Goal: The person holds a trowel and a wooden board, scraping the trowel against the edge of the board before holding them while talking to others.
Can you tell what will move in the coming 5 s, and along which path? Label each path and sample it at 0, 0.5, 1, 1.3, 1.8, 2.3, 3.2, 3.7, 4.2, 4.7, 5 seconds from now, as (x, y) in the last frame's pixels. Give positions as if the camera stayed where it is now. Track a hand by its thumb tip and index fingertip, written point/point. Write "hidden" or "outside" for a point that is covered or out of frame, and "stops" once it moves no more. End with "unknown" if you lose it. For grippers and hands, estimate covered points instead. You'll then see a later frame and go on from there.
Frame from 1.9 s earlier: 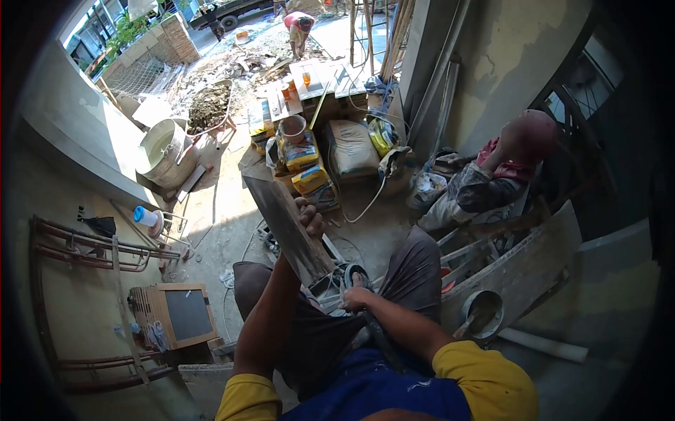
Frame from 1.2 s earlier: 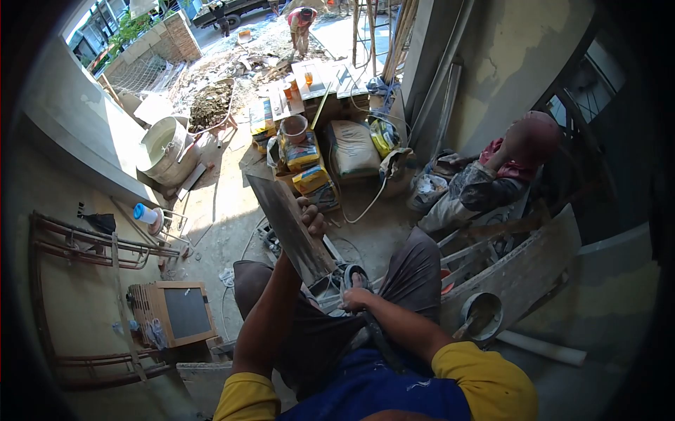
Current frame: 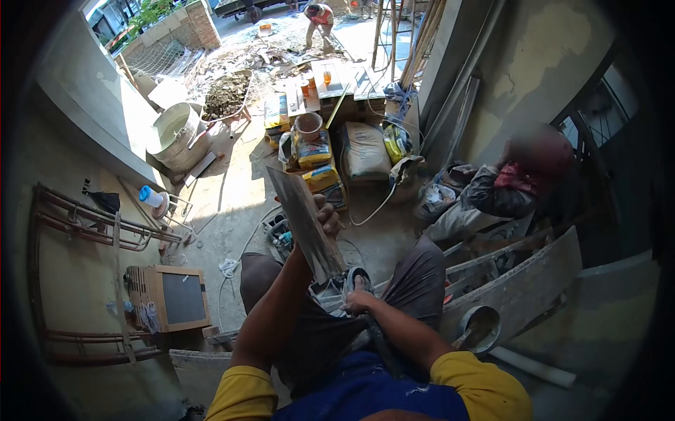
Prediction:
flat wooden plastering board: (305, 222) (308, 223) (309, 223) (310, 222) (310, 222) (309, 223) (318, 221) (302, 217) (302, 224) (319, 226) (319, 225)
dark narrow metal trowel: (380, 341) (380, 341) (384, 341) (383, 340) (383, 340) (380, 340) (389, 337) (394, 340) (391, 340) stops
left hand: (303, 206)/(322, 196) (299, 201)/(321, 196) (300, 199)/(319, 196) (301, 199)/(320, 197) (302, 199)/(321, 196) (302, 201)/(322, 197) (303, 196)/(319, 197) (269, 194)/(304, 203) (276, 195)/(305, 202) (307, 195)/(321, 199) (305, 195)/(322, 198)

